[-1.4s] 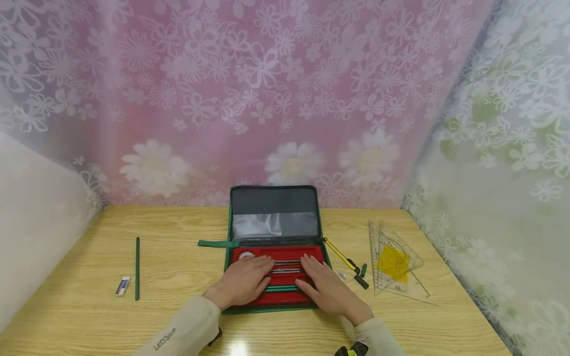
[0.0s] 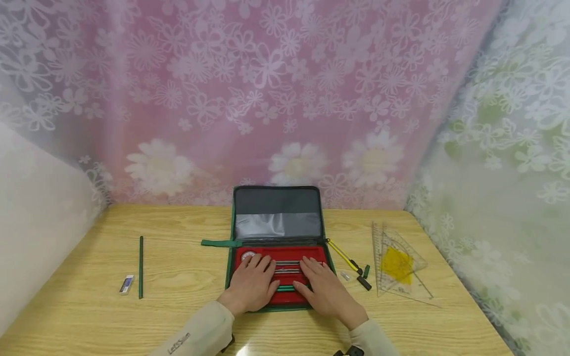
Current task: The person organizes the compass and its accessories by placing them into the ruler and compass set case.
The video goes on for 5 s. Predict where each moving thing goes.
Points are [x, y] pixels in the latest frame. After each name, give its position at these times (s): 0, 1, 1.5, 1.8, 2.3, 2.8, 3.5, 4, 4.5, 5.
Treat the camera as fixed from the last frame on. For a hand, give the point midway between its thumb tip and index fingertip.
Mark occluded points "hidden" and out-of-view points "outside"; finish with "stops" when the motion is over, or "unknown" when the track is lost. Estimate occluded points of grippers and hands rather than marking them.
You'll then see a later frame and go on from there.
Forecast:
green pencil: [141, 267] [141, 267] [141, 267] [141, 267] [141, 267] [141, 267] [141, 267] [141, 267] [140, 265] [151, 261]
left hand: [283, 272] [283, 274] [282, 274] [284, 273] [281, 272] [278, 269] [215, 256] [168, 262] [152, 275] [155, 274]
right hand: [303, 271] [301, 270] [312, 271] [312, 269] [311, 269] [311, 266] [280, 267] [265, 270] [263, 272] [268, 275]

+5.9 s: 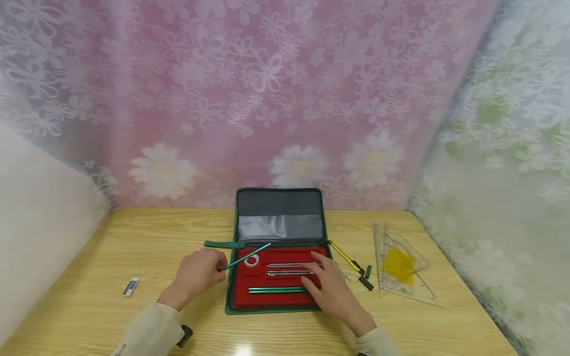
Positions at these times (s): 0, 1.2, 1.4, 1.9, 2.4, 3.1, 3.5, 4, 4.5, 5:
green pencil: [242, 258] [293, 281] [290, 281] [288, 284] [283, 285] [251, 276] stops
left hand: [230, 272] [281, 295] [275, 296] [264, 293] [261, 293] [254, 275] [229, 265] [195, 267] [143, 270] [137, 287]
right hand: [307, 272] [323, 293] [322, 293] [323, 295] [322, 293] [314, 277] [300, 274] [275, 274] unknown

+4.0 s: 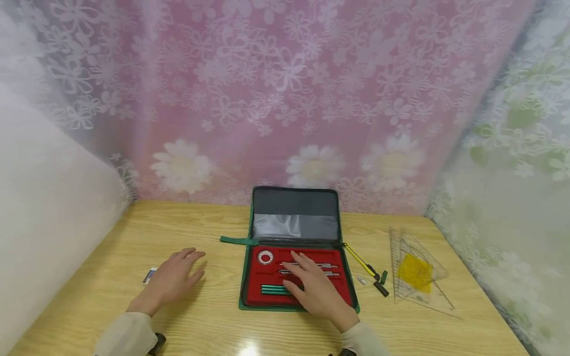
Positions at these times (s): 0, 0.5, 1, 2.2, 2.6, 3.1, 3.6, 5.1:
white eraser with blue sleeve: [150, 275] [153, 268] [150, 271] [241, 258] [266, 268] [268, 275] stops
left hand: [211, 262] [163, 261] [157, 277] [249, 262] [273, 271] stops

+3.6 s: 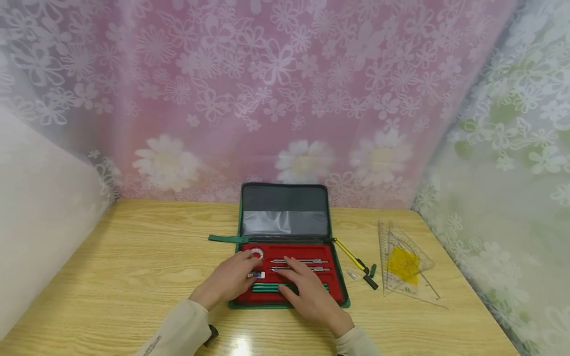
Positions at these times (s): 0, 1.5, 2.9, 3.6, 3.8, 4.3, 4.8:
small silver pencil sharpener: [353, 274] [353, 274] [353, 274] [330, 273] [327, 274] stops
left hand: [266, 273] [266, 271] [288, 276] [282, 279] [281, 278] [283, 278] [294, 280]
right hand: [283, 279] [289, 274] [357, 273] [337, 275] stops

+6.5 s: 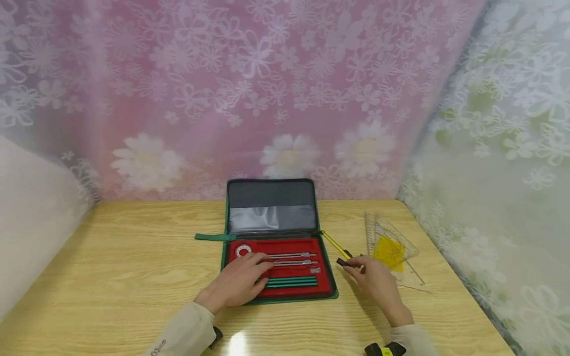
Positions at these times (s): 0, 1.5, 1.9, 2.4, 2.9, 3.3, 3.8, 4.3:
small black rectangular case: [345, 263] [264, 271] stops
left hand: [277, 272] [254, 276] [271, 279] [272, 279] [285, 275] [293, 279] [290, 278] [284, 278]
right hand: [350, 267] [275, 270] [280, 274] [277, 274] [326, 256] [363, 255] [367, 259] [364, 263]

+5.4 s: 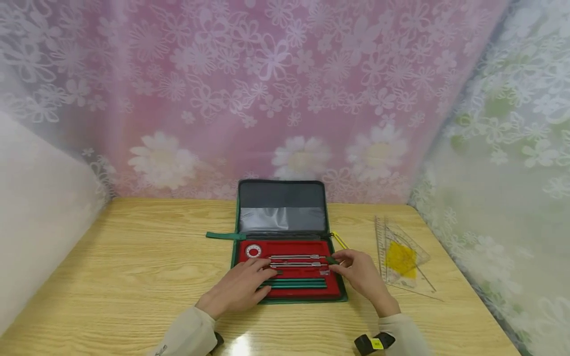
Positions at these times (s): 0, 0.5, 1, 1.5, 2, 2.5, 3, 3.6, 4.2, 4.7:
small green lead tube: [332, 261] [295, 269] stops
yellow utility knife: [342, 244] [342, 244] [342, 244] [342, 244] [342, 244] [342, 244] [351, 249] [352, 247] [331, 236] [302, 246]
left hand: [280, 280] [272, 278] [283, 279] [295, 282] [295, 279] [314, 277] [321, 280] [309, 275] [289, 265] [277, 263]
right hand: [337, 262] [302, 271] [302, 270] [305, 276] [307, 273] [352, 258] [364, 259] [362, 261] [347, 249] [322, 249]

